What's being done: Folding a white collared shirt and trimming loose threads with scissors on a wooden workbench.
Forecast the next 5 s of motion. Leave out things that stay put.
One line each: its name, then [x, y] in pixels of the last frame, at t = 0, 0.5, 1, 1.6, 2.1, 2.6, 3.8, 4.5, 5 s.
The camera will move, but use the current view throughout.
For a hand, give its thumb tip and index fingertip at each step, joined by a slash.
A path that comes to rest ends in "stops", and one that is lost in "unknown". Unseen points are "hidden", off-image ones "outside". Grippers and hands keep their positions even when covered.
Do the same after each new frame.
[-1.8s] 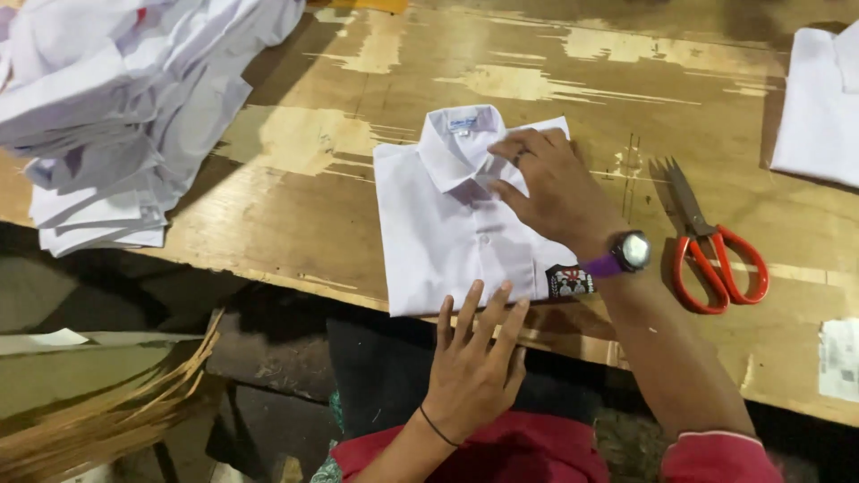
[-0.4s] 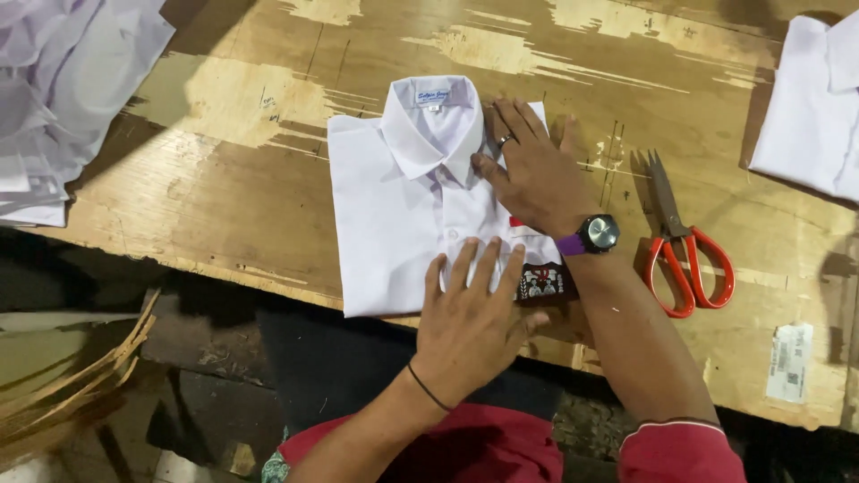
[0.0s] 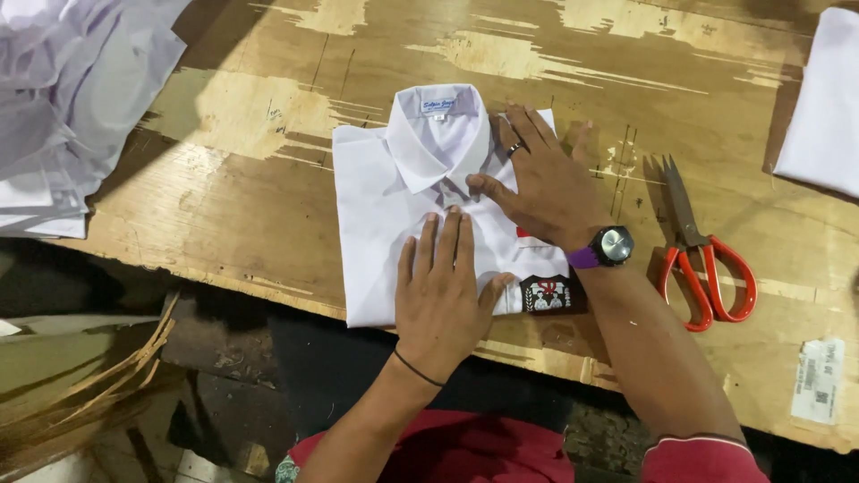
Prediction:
folded white collared shirt: [450, 212] [454, 215] [458, 217] [462, 217] [493, 138] [444, 195] [458, 201] stops
left hand: [512, 274]/[465, 219] [507, 303]/[466, 235] [356, 295]/[332, 266] [395, 151]/[365, 129] [306, 138]/[290, 123] [336, 276]/[356, 238] [404, 107]/[405, 95] [375, 120]/[377, 93] [370, 102]/[372, 86]
right hand: [468, 175]/[496, 122] [487, 163]/[509, 111] [554, 129]/[562, 122] [556, 138]/[591, 93] [666, 162]/[720, 149] [562, 289]/[538, 240] [520, 121]/[528, 90] [537, 124]/[558, 93] [548, 110]/[559, 89]

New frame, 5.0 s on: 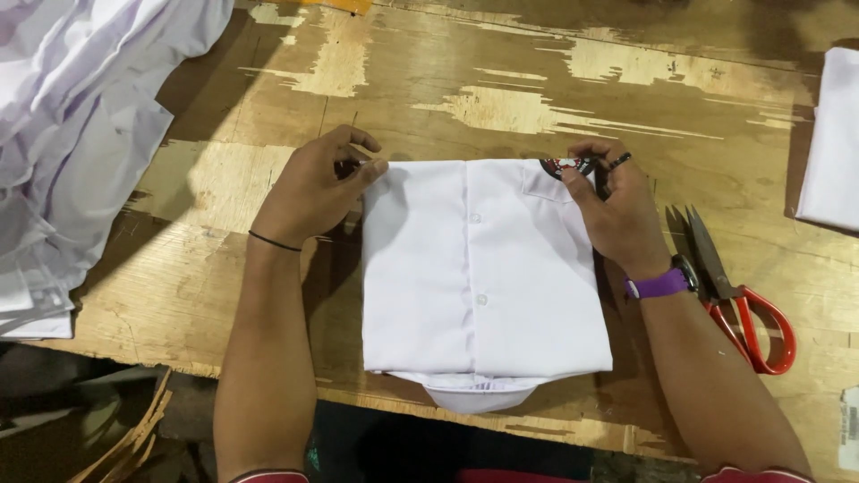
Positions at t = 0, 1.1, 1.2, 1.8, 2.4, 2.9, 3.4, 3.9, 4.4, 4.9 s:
folded white collared shirt: [481, 275] [489, 272] [490, 271] [491, 275] [490, 274] [491, 275] [492, 278] [490, 261] [538, 215] [501, 275]
left hand: [381, 178]/[380, 159] [484, 168]/[480, 163] [482, 169]/[480, 163] [483, 196]/[473, 155] [472, 204]/[476, 184] [465, 186]/[445, 158] [390, 182]/[377, 179] [400, 146]/[407, 127] [377, 287]/[405, 294] [400, 375]/[398, 356]
right hand: [567, 171]/[576, 148] [581, 161]/[597, 137] [580, 160]/[597, 136] [574, 164]/[597, 137] [565, 175]/[583, 146] [570, 176]/[583, 146] [564, 177]/[572, 147] [619, 168]/[624, 126] [690, 304]/[699, 311] [594, 390]/[593, 357]

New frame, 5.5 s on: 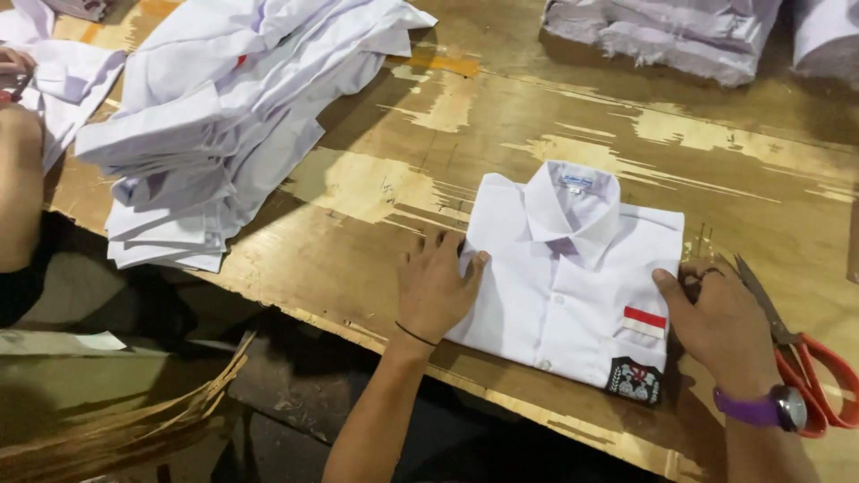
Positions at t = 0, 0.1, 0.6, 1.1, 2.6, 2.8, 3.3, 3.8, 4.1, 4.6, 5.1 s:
folded white collared shirt: [566, 284] [569, 283] [569, 281] [565, 283] [568, 282] [567, 283] [569, 280] [569, 281] [581, 277] [586, 328] [584, 326]
left hand: [481, 254]/[462, 249] [481, 255]/[463, 254] [480, 259]/[486, 225] [484, 260]/[476, 216] [489, 280]/[493, 240] [490, 280]/[492, 241] [494, 285]/[490, 238] [494, 285]/[491, 237] [502, 281]/[504, 226] [505, 310]/[512, 258] [500, 298]/[509, 271]
right hand: [658, 269]/[668, 302] [650, 267]/[666, 301] [653, 268]/[692, 235] [662, 274]/[655, 250] [645, 277]/[649, 239] [646, 278]/[650, 238] [645, 278]/[651, 240] [644, 277]/[650, 239] [659, 277]/[671, 233] [672, 347]/[687, 307] [679, 336]/[678, 307]

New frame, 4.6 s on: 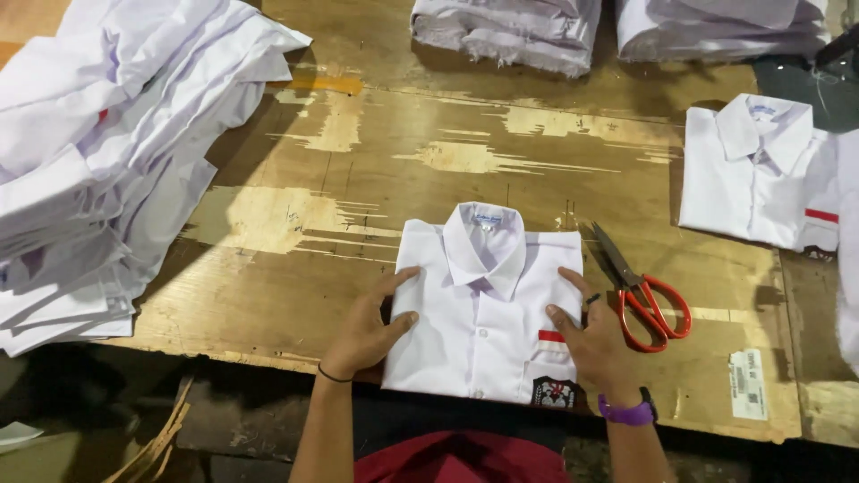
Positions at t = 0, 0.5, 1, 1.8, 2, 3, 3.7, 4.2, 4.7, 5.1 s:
folded white collared shirt: [486, 309] [483, 307] [484, 305] [526, 343] [601, 325] [746, 166] [678, 179] [684, 173] [683, 173] [679, 178]
left hand: [416, 310]/[415, 263] [411, 299]/[416, 274] [406, 298]/[412, 275] [465, 327]/[475, 291] [543, 303]/[559, 265] [708, 156]/[716, 125] [636, 156]/[641, 127] [639, 143]/[643, 109] [658, 134]/[655, 88] [620, 153]/[608, 148]
right hand: [554, 309]/[562, 273] [555, 299]/[555, 274] [551, 297]/[555, 271] [619, 343]/[625, 313] [714, 339]/[718, 309] [857, 171]/[845, 155] [783, 171]/[782, 155] [785, 165]/[798, 143] [766, 170]/[780, 158] [769, 197]/[768, 216]

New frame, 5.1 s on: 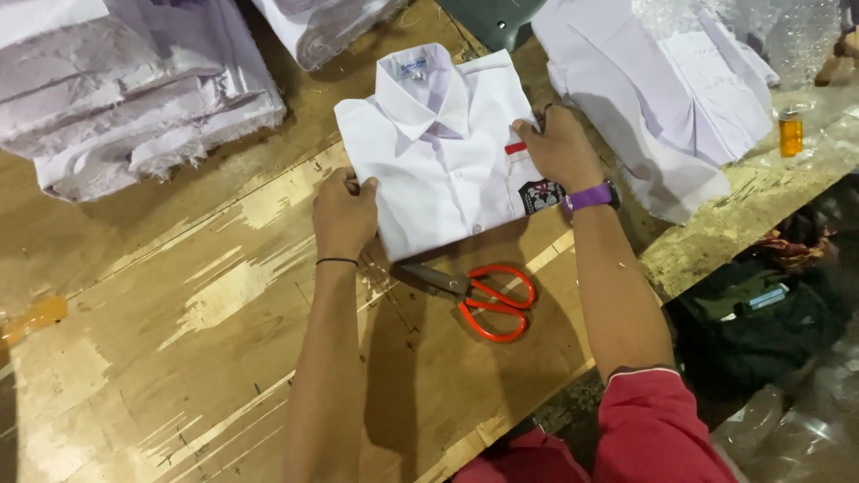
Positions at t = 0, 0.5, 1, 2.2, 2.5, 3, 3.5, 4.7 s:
folded white collared shirt: [447, 154] [440, 162] [437, 164] [420, 235] stops
red-handled scissors: [470, 291] [470, 291] [470, 291] [559, 336] [556, 355] stops
left hand: [375, 181]/[365, 177] [365, 190]/[349, 179] [387, 135]/[361, 104] outside/[219, 481] outside/[217, 478] outside outside outside
right hand: [521, 130]/[534, 142] [515, 133]/[529, 124] [448, 105]/[460, 69] [543, 343]/[552, 315] [395, 320]/[381, 280] [401, 278]/[407, 264] [398, 399]/[392, 346] [398, 400]/[390, 350]

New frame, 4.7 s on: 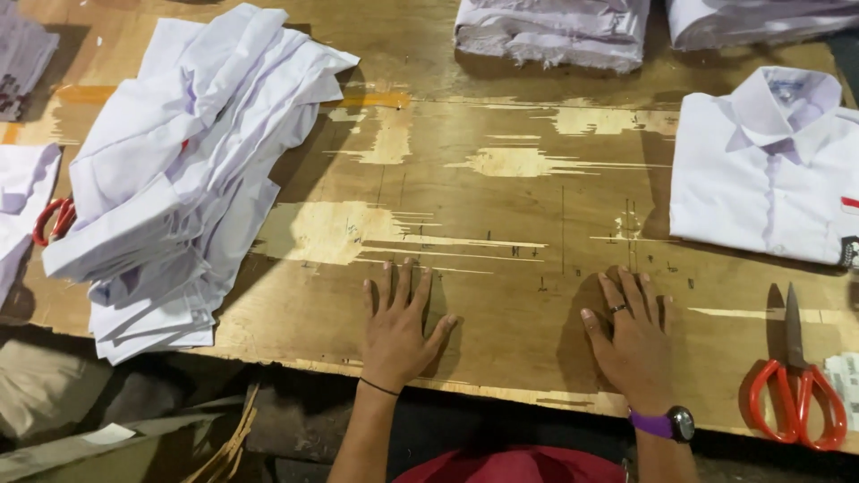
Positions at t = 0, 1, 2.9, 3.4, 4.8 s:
unfolded white short-sleeved shirt: [172, 141] [140, 171] [545, 266] [547, 277] [549, 273]
left hand: [455, 317]/[430, 266] [82, 271]/[50, 265] [513, 430]/[511, 417] [528, 467]/[518, 437] [447, 395]/[448, 389]
right hand: [586, 314]/[601, 275] [140, 211]/[119, 190] [560, 50]/[567, 35] [553, 116]/[551, 108] [684, 473]/outside

